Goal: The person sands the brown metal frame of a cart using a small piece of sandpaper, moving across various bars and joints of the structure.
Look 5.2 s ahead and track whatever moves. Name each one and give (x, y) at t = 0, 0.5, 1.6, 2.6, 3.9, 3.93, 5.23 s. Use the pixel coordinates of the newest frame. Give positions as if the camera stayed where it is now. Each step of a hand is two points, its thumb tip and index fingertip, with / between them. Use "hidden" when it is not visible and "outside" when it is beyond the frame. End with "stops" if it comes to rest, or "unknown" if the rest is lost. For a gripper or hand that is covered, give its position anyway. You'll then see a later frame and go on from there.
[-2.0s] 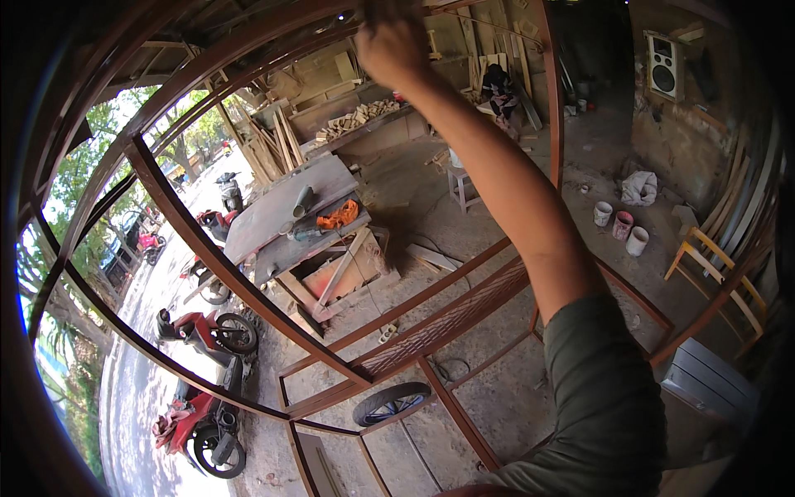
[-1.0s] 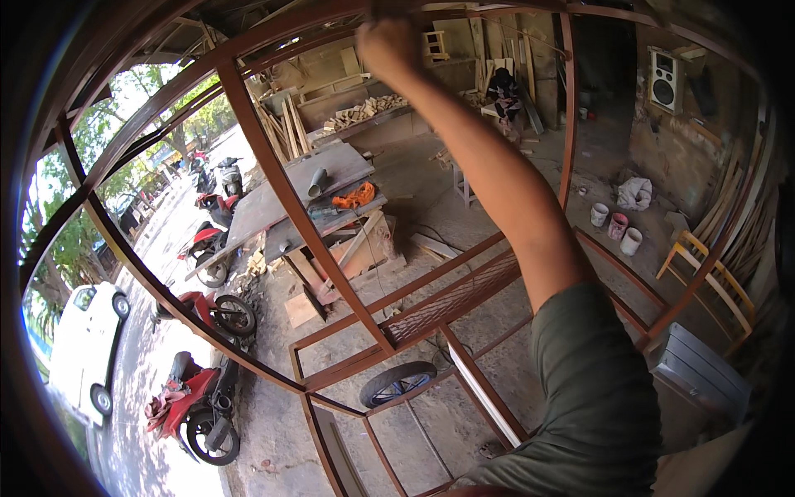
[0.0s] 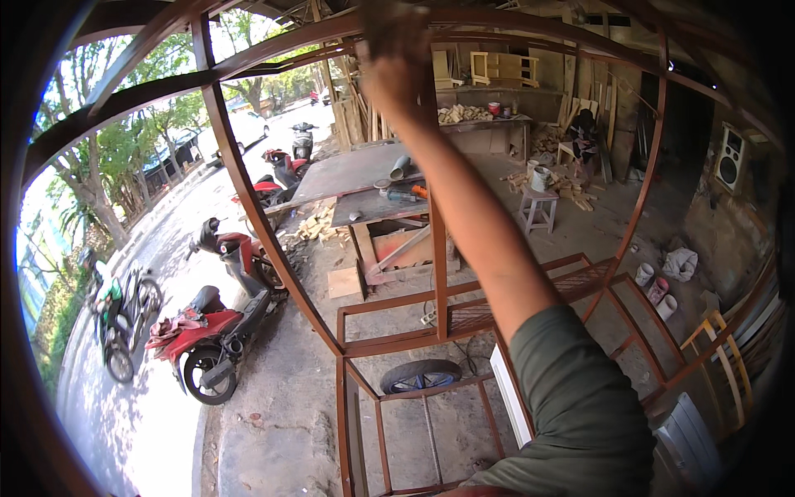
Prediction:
small sheet of sandpaper: (388, 27) (333, 386) outside (499, 492) (480, 471) (481, 473) outside
left hand: outside/(157, 496) outside/(138, 476) outside outside outside outside outside
right hand: (370, 48)/(393, 20) (340, 411)/(348, 409) outside (516, 493)/(503, 478) (483, 477)/(468, 469) (492, 470)/(475, 466) outside

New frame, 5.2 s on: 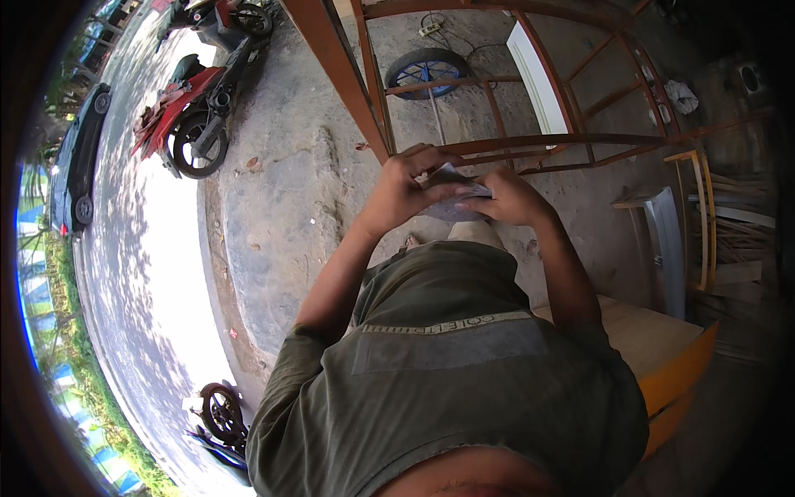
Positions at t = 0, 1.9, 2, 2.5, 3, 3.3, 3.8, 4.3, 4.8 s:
small sheet of sandpaper: (452, 193) (359, 146) (389, 157) (349, 143) (386, 155) (389, 159) (377, 153) (393, 110) (388, 56)
left hand: (455, 188)/(453, 167) (258, 34)/(257, 31) (266, 28)/(261, 17) (264, 31)/(270, 29) (263, 20)/(250, 12) (266, 17)/(256, 4) (265, 38)/(289, 16) (238, 46)/outside (246, 32)/outside
right hand: (468, 207)/(472, 192) (365, 179)/(377, 121) (377, 185)/(386, 138) (364, 177)/(378, 117) (379, 181)/(386, 136) (377, 186)/(385, 143) (370, 177)/(381, 134) (370, 140)/(368, 130) (342, 83)/(340, 46)

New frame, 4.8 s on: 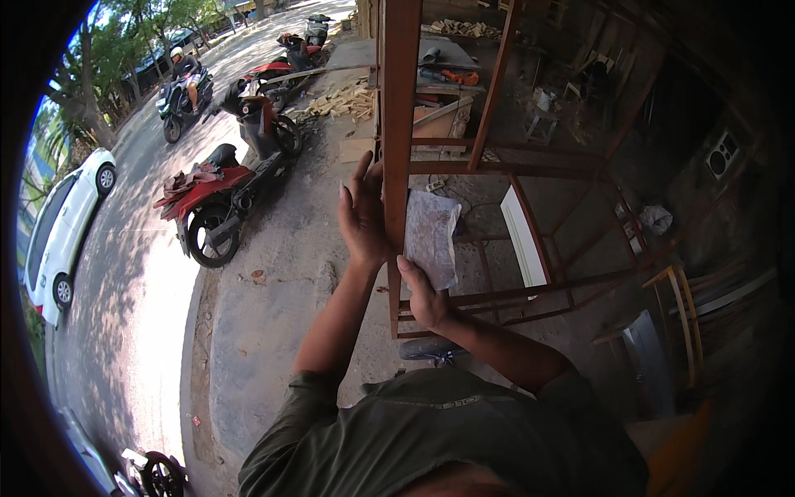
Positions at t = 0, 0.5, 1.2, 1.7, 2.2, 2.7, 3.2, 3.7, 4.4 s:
small sheet of sandpaper: (431, 236) (438, 152) (441, 168) (428, 299) (491, 306) (472, 326) (487, 339) (508, 347) (627, 321)
left hand: (339, 188)/(369, 154) (365, 191)/(392, 175) (370, 179)/(401, 180) (348, 226)/(385, 214) (409, 166)/(404, 150) (387, 213)/(386, 208) (393, 234)/(372, 206) (375, 152)/(330, 119) (534, 282)/(527, 261)
right hand: (403, 249)/(401, 221) (392, 165)/(386, 134) (397, 168)/(392, 150) (417, 270)/(419, 254) (476, 316)/(475, 322) (462, 339)/(465, 333) (476, 350)/(479, 346) (496, 359)/(503, 349) (620, 330)/(622, 325)

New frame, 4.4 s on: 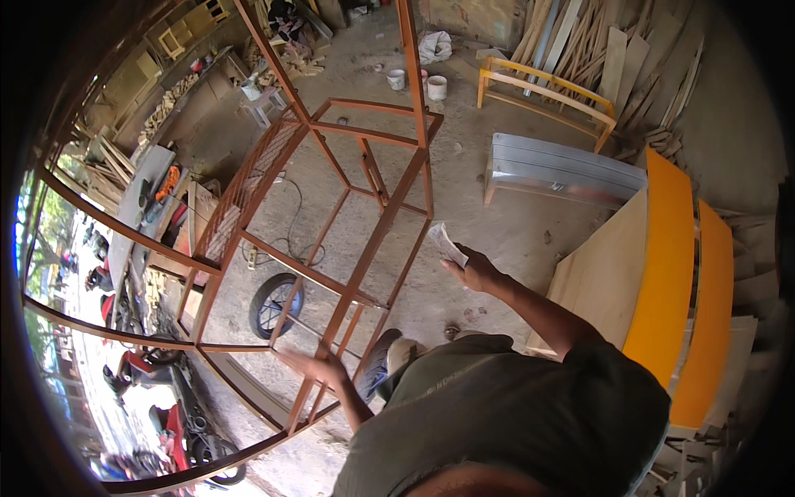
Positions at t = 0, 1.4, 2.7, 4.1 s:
small sheet of sandpaper: (446, 244) (502, 159) (491, 135) outside
left hand: (316, 340)/(285, 347) outside/(415, 12) outside outside
right hand: (445, 266)/(448, 248) (490, 166)/(509, 169) (485, 142)/(499, 139) outside

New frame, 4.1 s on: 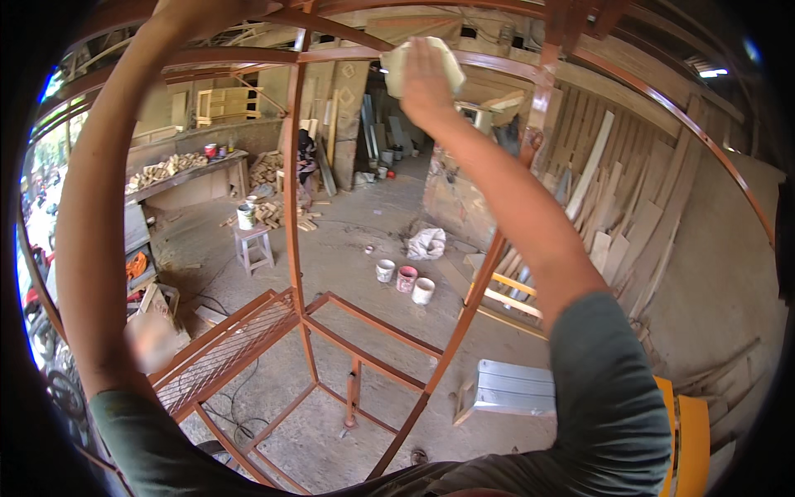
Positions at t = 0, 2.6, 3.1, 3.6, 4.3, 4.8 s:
small sheet of sandpaper: (422, 68) (338, 67) (333, 70) (382, 82) (236, 34) (286, 34)
right hand: (425, 79)/(422, 44) (332, 72)/(337, 45) (324, 77)/(332, 49) (351, 84)/(389, 62) (196, 59)/(227, 3) (268, 45)/(296, 6)

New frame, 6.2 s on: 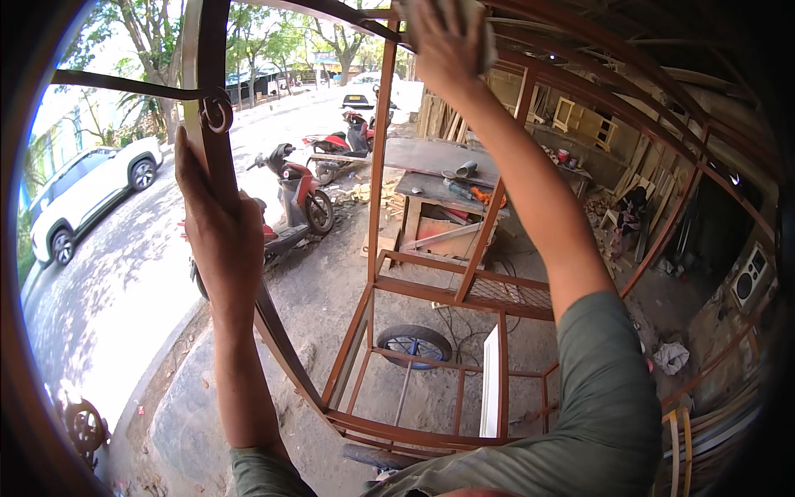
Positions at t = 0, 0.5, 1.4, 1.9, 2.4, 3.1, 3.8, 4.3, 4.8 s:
small sheet of sandpaper: (447, 31) (553, 55) (696, 159) (718, 172) (617, 75) (696, 229) (709, 334) (657, 355) (648, 367)
left hand: (230, 207)/(180, 131) (220, 211)/(177, 138) (614, 89)/(604, 73) (511, 40)/(510, 32) (340, 61)/(334, 31) (282, 97)/(282, 56) (622, 81)/(616, 63) (502, 35)/(496, 24) (464, 20)/(462, 5)
right hand: (429, 47)/(417, 8) (532, 68)/(522, 25) (733, 171)/(721, 159) (743, 181)/(739, 165) (653, 81)/(647, 51) (647, 59)/(630, 39) (718, 343)/(719, 333) (665, 356)/(662, 355) (653, 367)/(649, 367)

